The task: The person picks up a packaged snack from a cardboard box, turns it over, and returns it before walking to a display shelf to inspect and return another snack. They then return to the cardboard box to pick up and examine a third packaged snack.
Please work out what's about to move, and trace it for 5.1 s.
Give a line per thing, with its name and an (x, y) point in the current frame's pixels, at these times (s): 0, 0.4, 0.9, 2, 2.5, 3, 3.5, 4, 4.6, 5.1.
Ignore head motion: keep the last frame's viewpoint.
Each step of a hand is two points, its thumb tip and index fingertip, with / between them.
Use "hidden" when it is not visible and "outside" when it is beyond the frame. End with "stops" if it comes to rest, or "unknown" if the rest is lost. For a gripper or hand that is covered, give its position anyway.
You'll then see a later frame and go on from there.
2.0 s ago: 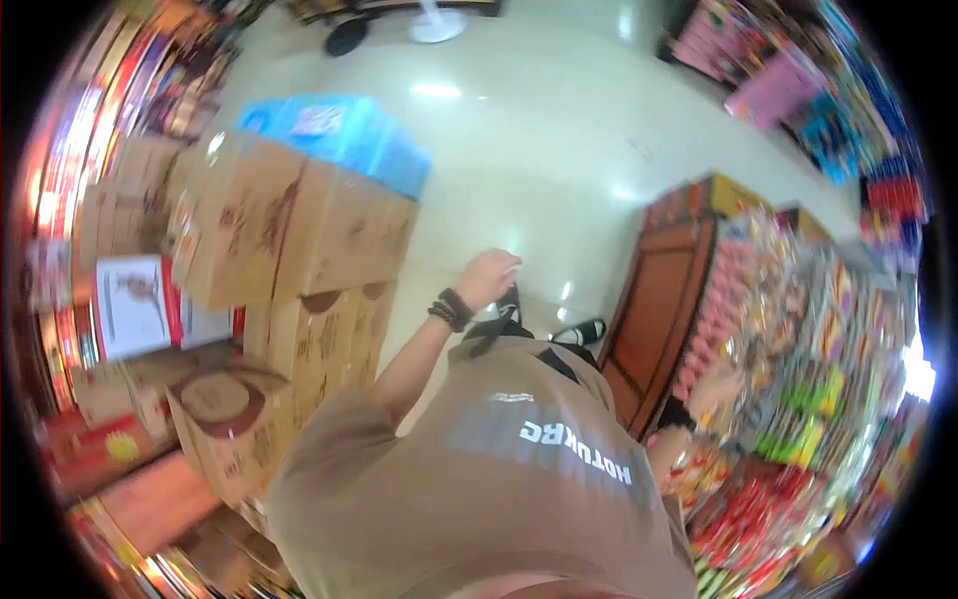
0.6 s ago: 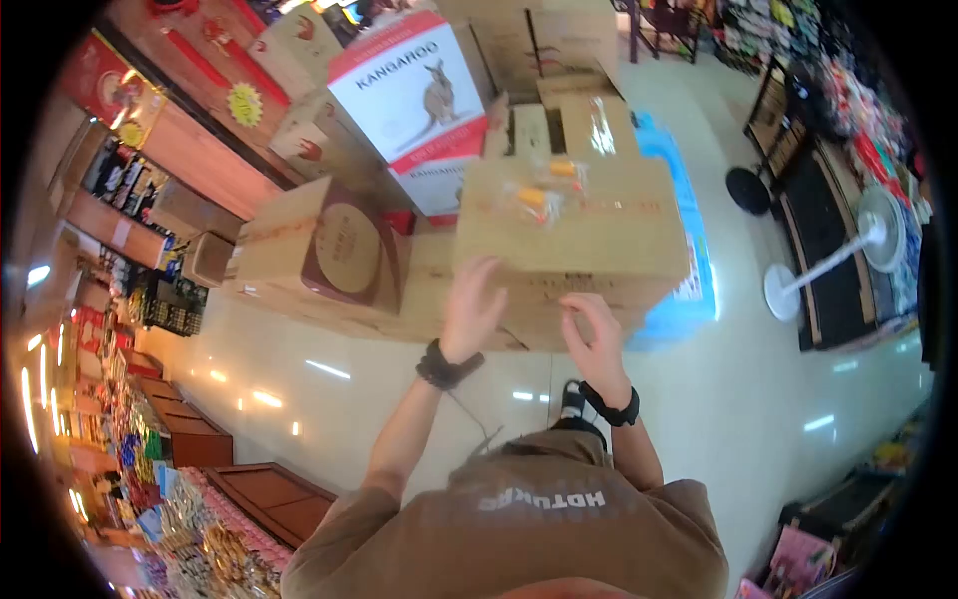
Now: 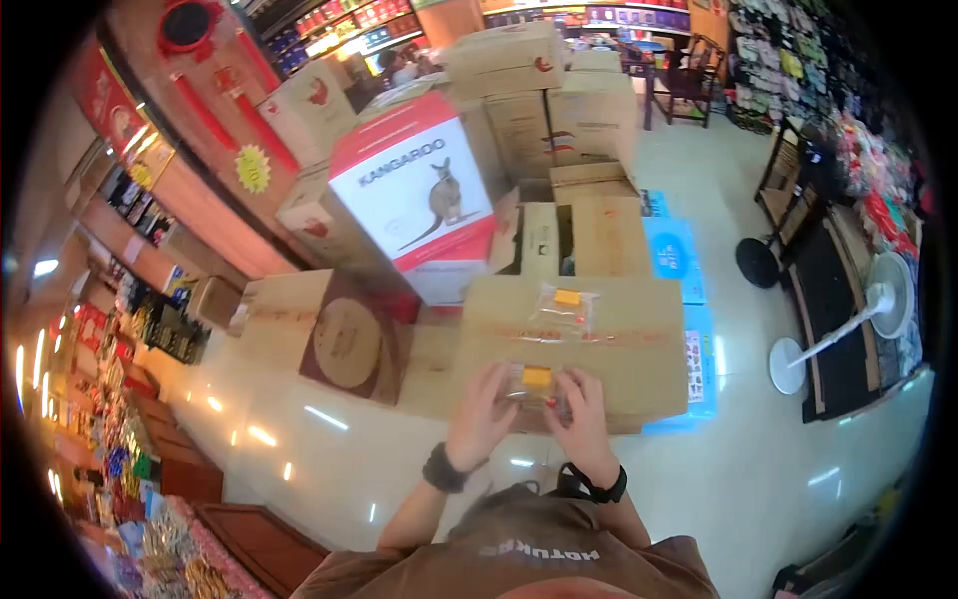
small yellow cake in clear wrapper: (534, 380) (550, 388) (529, 479) outside outside outside outside outside hidden hidden
left hand: (514, 407)/(509, 365) (522, 399)/(527, 364) (504, 489)/(526, 462) outside outside outside outside outside outside outside
right hand: (550, 406)/(561, 372) (548, 409)/(561, 368) (526, 511)/(553, 483) outside outside outside outside outside outside outside

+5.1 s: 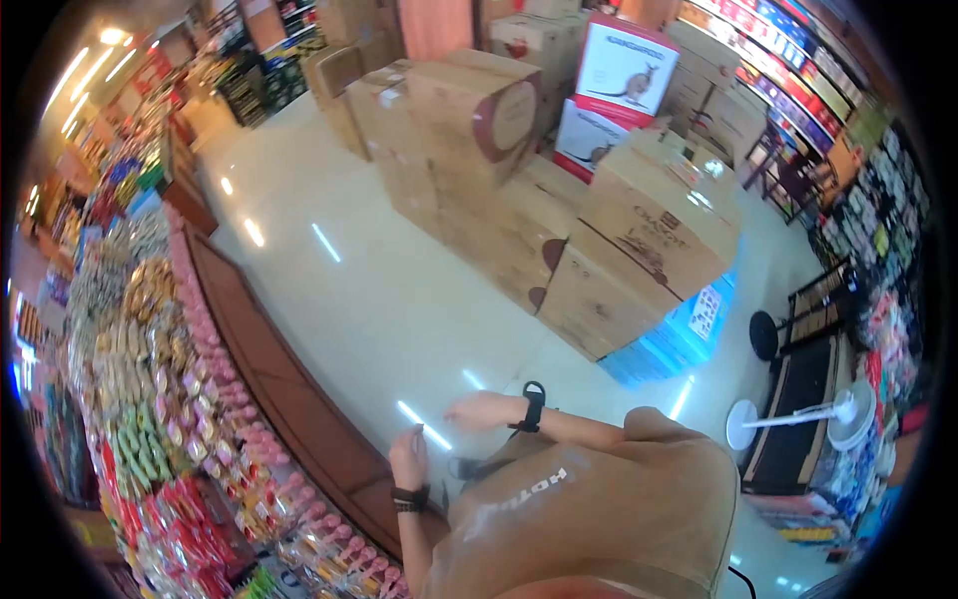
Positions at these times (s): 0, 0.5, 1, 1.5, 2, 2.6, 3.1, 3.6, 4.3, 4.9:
small yellow cake in clear wrapper: hidden (709, 165) (701, 162) (693, 182) (579, 318) (424, 489) (407, 538) (343, 527) (288, 597) hidden
left hand: (421, 436)/(421, 427) (603, 260)/(607, 240) (670, 170)/(683, 147) (661, 191)/(674, 173) (570, 347)/(562, 322) (447, 486)/(423, 474) (432, 523)/(419, 526) (373, 517)/(357, 527) (305, 577)/(293, 586) (280, 425)/(276, 418)
right hand: (455, 420)/(446, 416) (653, 236)/(650, 225) (692, 181)/(704, 163) (687, 201)/(688, 186) (593, 338)/(585, 314) (452, 467)/(428, 460) (418, 501)/(398, 507) (356, 495)/(340, 502) (304, 469)/(298, 468) (312, 401)/(314, 397)

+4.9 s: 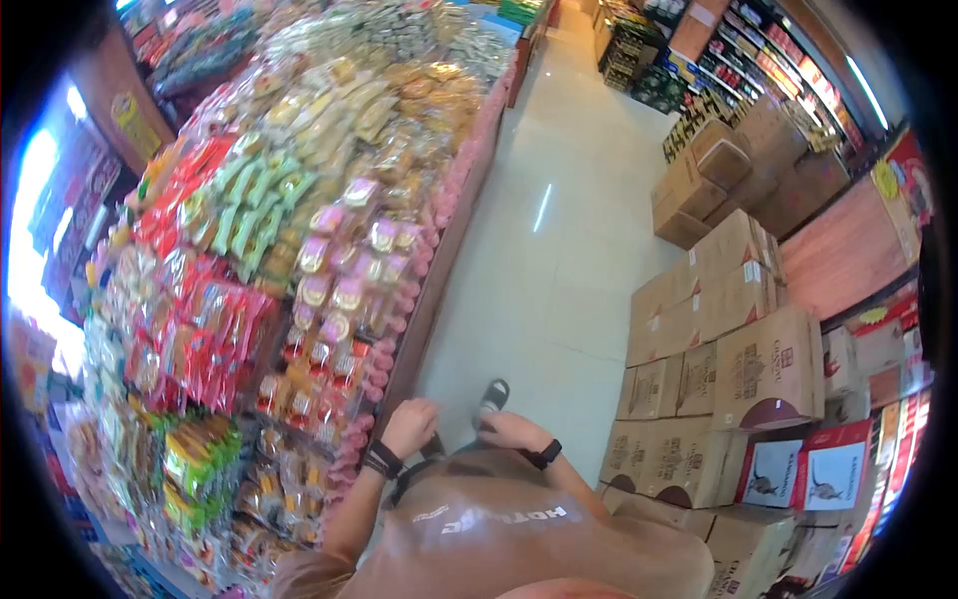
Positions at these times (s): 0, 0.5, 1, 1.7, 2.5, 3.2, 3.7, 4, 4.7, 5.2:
tan cake packet with blue round logo: hidden hidden hidden hidden hidden hidden (488, 40) (499, 42) (569, 58) (657, 108)
left hand: (435, 420)/(438, 409) (519, 359)/(523, 348) (550, 306)/(551, 298) (538, 181)/(537, 175) (532, 60)/(529, 57) (483, 45)/(464, 42) (489, 38)/(477, 37) (505, 37)/(493, 40) (585, 67)/(584, 77) (666, 108)/(675, 121)
right hand: (481, 433)/(482, 425) (547, 341)/(546, 333) (580, 336)/(580, 333) (577, 183)/(574, 184) (564, 77)/(560, 78) (523, 55)/(516, 52) (497, 42)/(488, 41) (498, 41)/(488, 45) (568, 48)/(552, 54) (644, 100)/(648, 108)

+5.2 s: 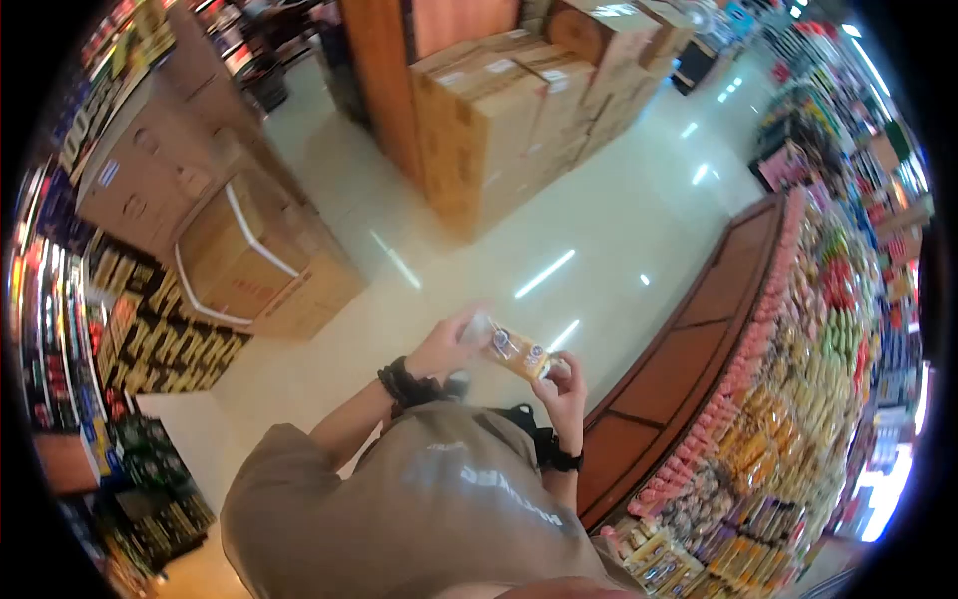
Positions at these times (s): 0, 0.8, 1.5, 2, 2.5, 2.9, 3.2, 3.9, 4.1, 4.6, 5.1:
tan cake packet with blue round logo: (516, 350) (393, 256) (272, 241) (228, 236) (232, 234) (228, 228) hidden hidden hidden hidden hidden
left hand: (485, 341)/(485, 302) (382, 277)/(363, 252) (265, 269)/(252, 256) (226, 253)/(209, 242) (234, 254)/(211, 242) (221, 244)/(203, 235) (326, 288)/(322, 268) (511, 418)/(514, 414) (534, 436)/(536, 432) (612, 526)/(621, 529) (636, 592)/(640, 594)
right hand: (531, 384)/(554, 354) (421, 253)/(416, 236) (292, 228)/(279, 212) (240, 228)/(235, 211) (251, 237)/(260, 209) (491, 408)/(497, 410) (522, 505)/(520, 503) (422, 517)/(420, 514) (469, 531)/(467, 528) outside outside

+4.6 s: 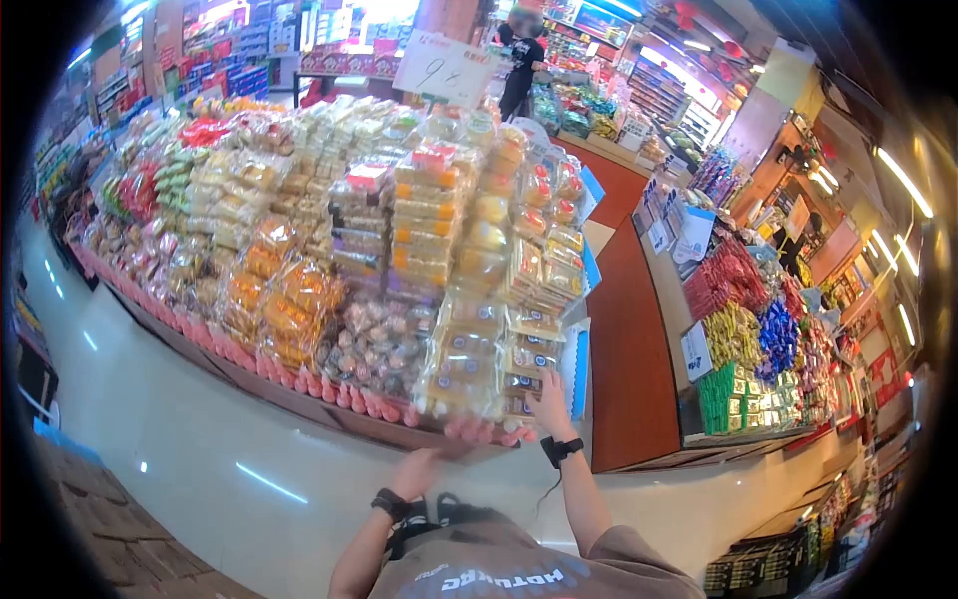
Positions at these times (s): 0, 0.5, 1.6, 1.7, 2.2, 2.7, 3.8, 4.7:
brown cake packet with blue round logo: hidden (531, 382) (462, 456) (440, 484) outside outside hidden hidden
left hand: (440, 468)/(439, 452) (505, 409)/(507, 393) (455, 485)/(436, 461) (436, 512)/(414, 491) outside outside unknown
right hand: (528, 394)/(538, 370) (548, 382)/(549, 352) (492, 466)/(471, 443) (474, 485)/(453, 463) outside/(372, 587) outside unknown

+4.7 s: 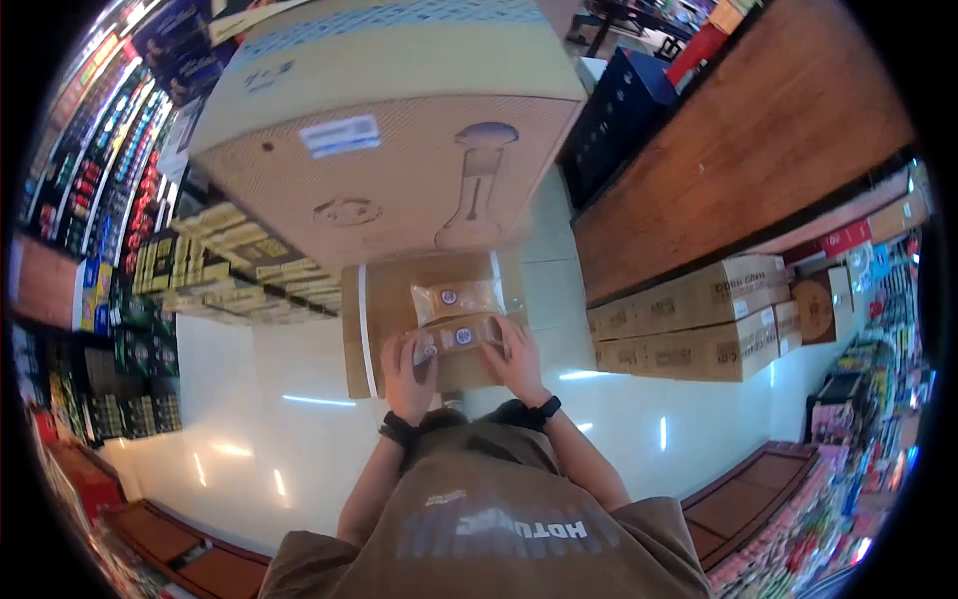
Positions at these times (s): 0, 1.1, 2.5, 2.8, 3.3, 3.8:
brown cake packet with blue round logo: (457, 337) (568, 437) hidden hidden hidden hidden
left hand: (431, 359)/(411, 336) (636, 515)/(641, 510) outside outside outside outside
right hand: (486, 350)/(496, 319) (648, 525)/(651, 518) outside outside outside outside

